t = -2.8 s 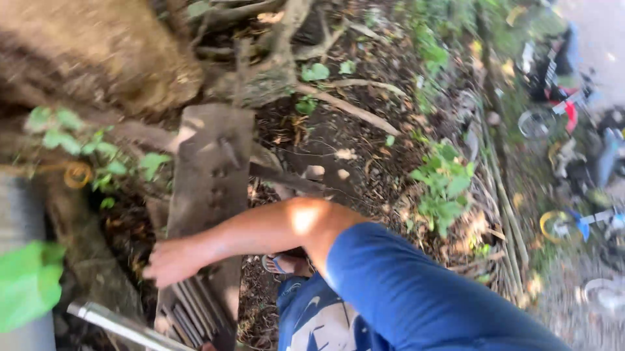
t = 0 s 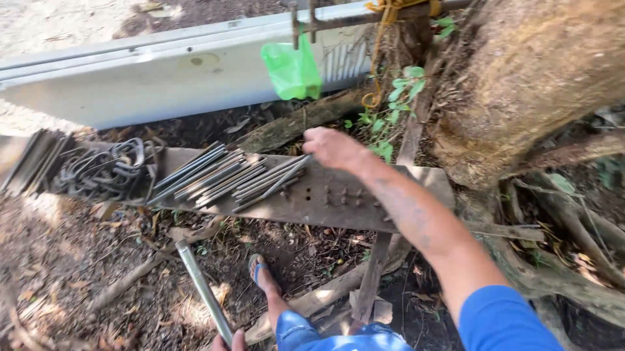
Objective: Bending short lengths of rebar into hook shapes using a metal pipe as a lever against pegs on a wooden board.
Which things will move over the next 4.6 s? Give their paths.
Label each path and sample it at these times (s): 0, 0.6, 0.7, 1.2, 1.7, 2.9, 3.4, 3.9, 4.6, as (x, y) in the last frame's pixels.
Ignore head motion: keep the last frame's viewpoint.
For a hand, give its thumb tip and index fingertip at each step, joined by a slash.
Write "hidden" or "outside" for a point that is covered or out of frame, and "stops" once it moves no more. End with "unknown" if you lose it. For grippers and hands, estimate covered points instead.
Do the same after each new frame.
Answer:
silver metal pipe: (207, 297) (220, 286) (235, 284) (244, 257) (409, 165) (497, 230) (516, 228) (511, 225) (522, 215)
short rebar rod: (283, 180) (398, 183) (398, 191) (394, 193) (414, 197) hidden hidden hidden (418, 194)
left hand: (239, 329)/(232, 329) (244, 313)/(242, 315) (258, 302)/(257, 306) (266, 299)/(261, 299) (398, 213)/(400, 195) unknown
right hand: (318, 148)/(316, 156) (438, 197)/(436, 189) (437, 193)/(434, 186) (424, 194)/(421, 184) (418, 251)/(418, 254) (514, 252)/(522, 249) (520, 242)/(530, 244) (555, 247)/(561, 244) (571, 222)/(575, 222)

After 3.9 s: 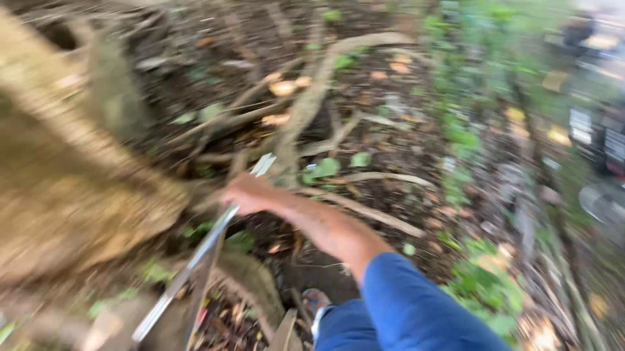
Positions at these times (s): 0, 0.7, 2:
silver metal pipe: (203, 249) (201, 228) (220, 233)
right hand: (232, 210)/(228, 207) (212, 192)/(210, 194) (252, 184)/(257, 177)

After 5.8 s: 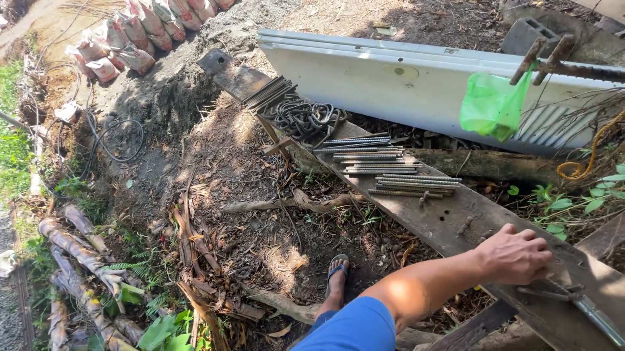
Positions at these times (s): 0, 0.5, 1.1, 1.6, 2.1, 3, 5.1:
short rebar rod: (555, 286) (561, 285) (583, 237) outside (581, 251) (559, 250) (550, 270)
left hand: (550, 274)/(541, 260) (551, 283)/(544, 269) (568, 231)/(555, 221) outside outside outside outside

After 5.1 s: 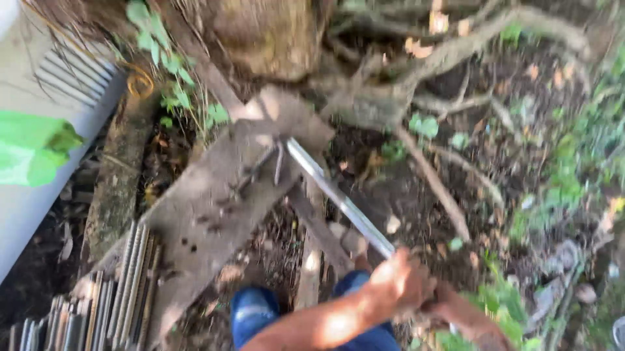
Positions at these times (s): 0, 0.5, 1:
short rebar rod: (262, 161) (278, 155) (279, 148)
left hand: (425, 287)/(420, 278) (417, 290)/(411, 286) (427, 298)/(419, 298)
right hand: (422, 310)/(423, 296) (417, 307)/(421, 304) (418, 314)/(420, 310)

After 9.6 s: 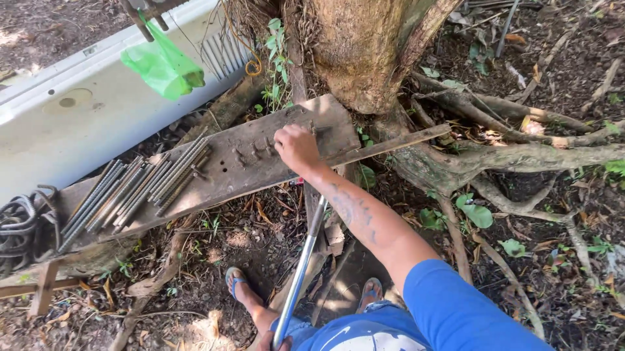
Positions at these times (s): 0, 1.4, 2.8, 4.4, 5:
silver metal pipe: (303, 263) (303, 268) (327, 184) (380, 185) (412, 171)
left hand: (284, 343)/(275, 341) (289, 345)/(280, 341) (308, 276)/(303, 272) (270, 154)/(269, 149) (275, 154)/(275, 153)
right hand: (276, 139)/(281, 141) (326, 120)/(323, 118) (328, 211)/(326, 200) (401, 220)/(401, 208) (425, 185)/(419, 171)

